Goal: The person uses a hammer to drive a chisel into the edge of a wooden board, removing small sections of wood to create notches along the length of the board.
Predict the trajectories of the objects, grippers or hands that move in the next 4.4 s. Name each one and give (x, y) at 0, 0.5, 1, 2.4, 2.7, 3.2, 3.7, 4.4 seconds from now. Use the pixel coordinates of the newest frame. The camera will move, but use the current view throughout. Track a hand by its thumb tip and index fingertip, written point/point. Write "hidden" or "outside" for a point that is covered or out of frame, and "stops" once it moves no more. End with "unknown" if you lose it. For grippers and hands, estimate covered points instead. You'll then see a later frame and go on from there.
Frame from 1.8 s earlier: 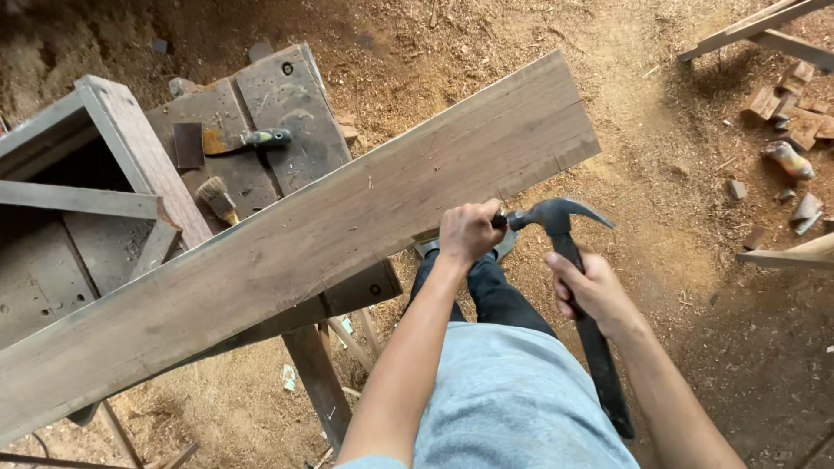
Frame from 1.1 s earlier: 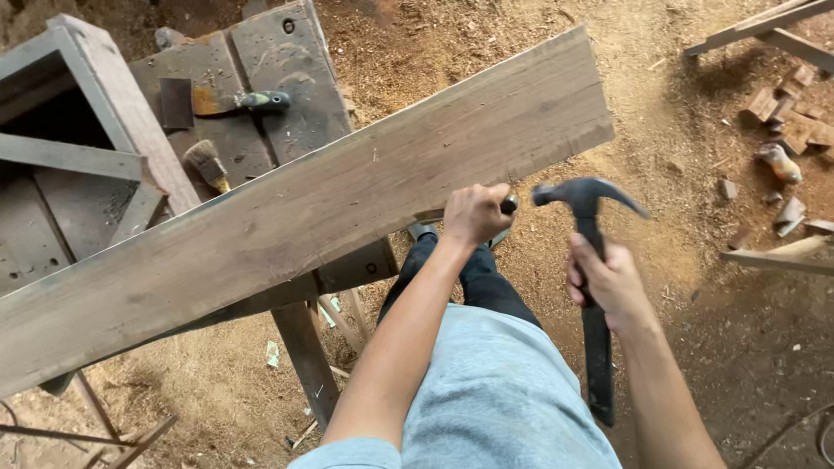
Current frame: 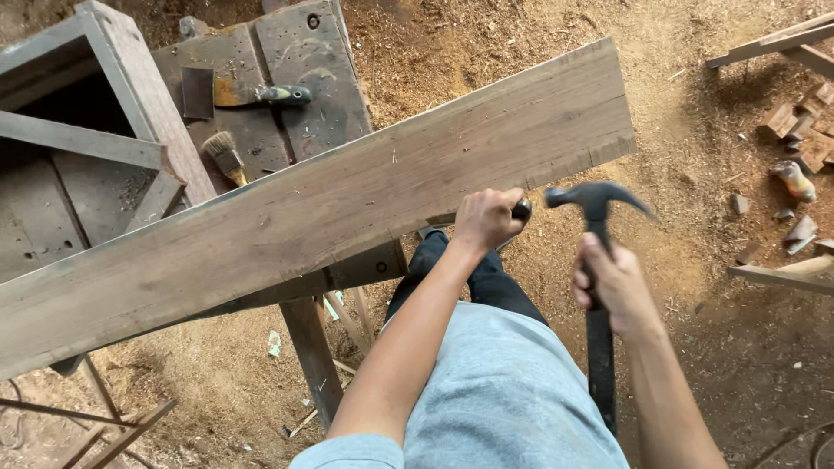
black claw hammer: (598, 287) (599, 286) (581, 296) (589, 302) (585, 303) (575, 293) (586, 280) (583, 274)
right hand: (586, 238)/(582, 258) (581, 235)/(579, 259) (565, 248)/(567, 268) (569, 248)/(569, 269) (567, 247)/(567, 269) (561, 242)/(563, 263) (561, 238)/(563, 253) (562, 226)/(562, 248)

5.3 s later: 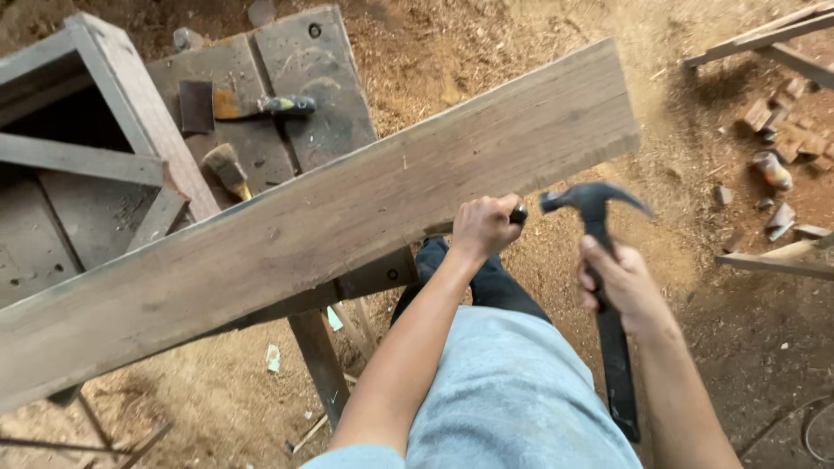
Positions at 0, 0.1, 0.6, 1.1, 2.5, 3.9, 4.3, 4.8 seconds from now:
black claw hammer: (605, 287) (603, 284) (598, 296) (582, 293) (596, 302) (584, 282) (581, 289) (584, 289)
black-handled chisel: (482, 223) (484, 223) (477, 229) (477, 225) (467, 230) (462, 223) stops
left hand: (517, 219)/(517, 211) (517, 220)/(512, 215) (517, 214)/(509, 220) (516, 216)/(510, 216) (503, 218)/(498, 217) (497, 216)/(488, 217) (495, 217)/(486, 220) (496, 211)/(486, 216)
right hand: (575, 239)/(578, 262) (579, 239)/(582, 260) (580, 239)/(582, 259) (566, 244)/(568, 263) stops

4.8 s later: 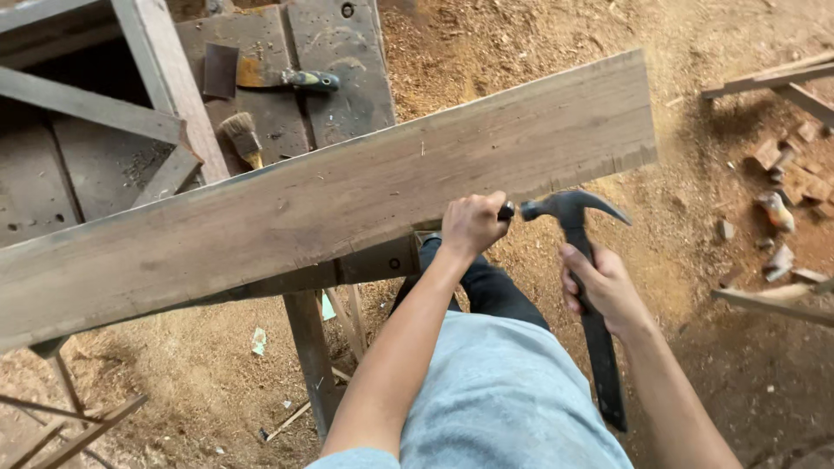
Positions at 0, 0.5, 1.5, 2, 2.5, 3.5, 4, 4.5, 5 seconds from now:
black claw hammer: (588, 289) (590, 298) (578, 303) (568, 298) (566, 303) (564, 291) (561, 285) (551, 294) (554, 297)
black-handled chisel: (469, 219) (460, 223) (471, 224) (468, 223) (461, 225) (458, 221) stops
left hand: (507, 206)/(496, 211) (499, 217)/(488, 217) (505, 216)/(499, 215) (499, 214)/(494, 217) (499, 219)/(490, 216) (496, 208)/(488, 209) (490, 206)/(482, 209) (486, 209)/(478, 210) (480, 212)/(476, 216)
right hand: (568, 244)/(572, 262) (573, 252)/(577, 271) (565, 244)/(565, 263) (552, 241)/(552, 260) (547, 248)/(550, 266) (546, 236)/(550, 254) (539, 230)/(542, 248) (528, 238)/(535, 256) (533, 240)/(536, 262)

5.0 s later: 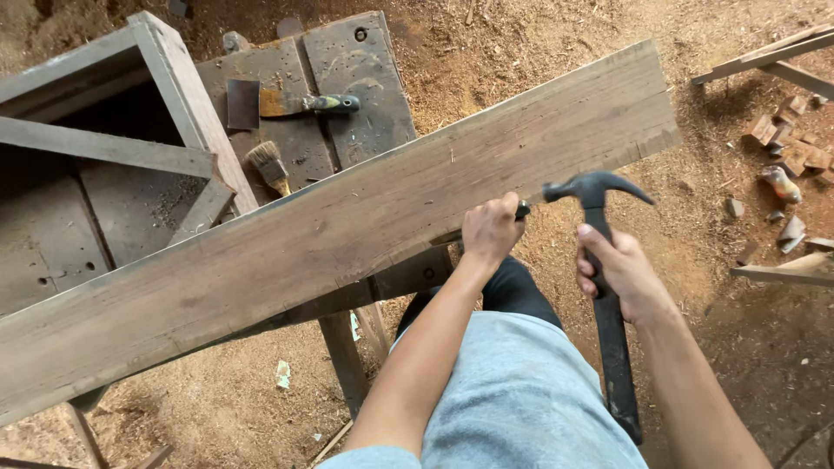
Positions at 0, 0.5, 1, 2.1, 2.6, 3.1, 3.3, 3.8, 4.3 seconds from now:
black claw hammer: (605, 281) (601, 290) (593, 290) (585, 296) (584, 294) (582, 305) (570, 308) (577, 307) (563, 311)
black-handled chisel: (486, 224) (479, 227) (480, 226) (470, 229) (468, 233) (468, 236) (466, 237) (459, 240) (453, 242)
left hand: (511, 209)/(508, 213) (512, 213)/(507, 215) (509, 213)/(505, 212) (500, 212)/(498, 215) (502, 221)/(496, 220) (496, 225)/(495, 222) (500, 228)/(491, 227) (495, 227)/(486, 229) (489, 234)/(482, 230)
right hand: (577, 228)/(580, 249) (572, 236)/(578, 255) (568, 237)/(576, 258) (559, 241)/(566, 260) (555, 255)/(566, 271) (542, 270)/(560, 273) (536, 277)/(552, 277) (535, 279)/(549, 278) (526, 283)/(538, 282)

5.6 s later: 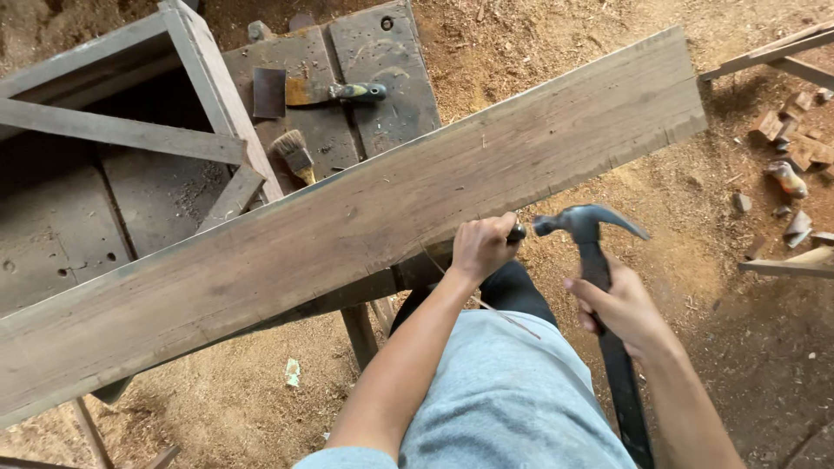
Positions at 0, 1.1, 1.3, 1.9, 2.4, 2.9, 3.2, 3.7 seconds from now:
black claw hammer: (605, 313) (605, 321) (590, 318) (585, 314) (615, 308) (606, 302) (585, 305) (616, 305)
black-handled chisel: (481, 242) (479, 245) (473, 248) (469, 251) (497, 228) (483, 235) (467, 237) (488, 234)
left hand: (515, 230)/(508, 226) (517, 235)/(509, 231) (510, 232)/(503, 234) (506, 245)/(497, 240) (537, 224)/(526, 224) (520, 232)/(513, 225) (500, 230)/(493, 226) (525, 230)/(518, 228)
right hand: (564, 281)/(577, 274) (564, 291)/(579, 291) (554, 290)/(566, 290) (548, 288)/(560, 286) (577, 283)/(592, 282) (564, 276)/(579, 278) (544, 285)/(558, 282) (576, 279)/(594, 276)

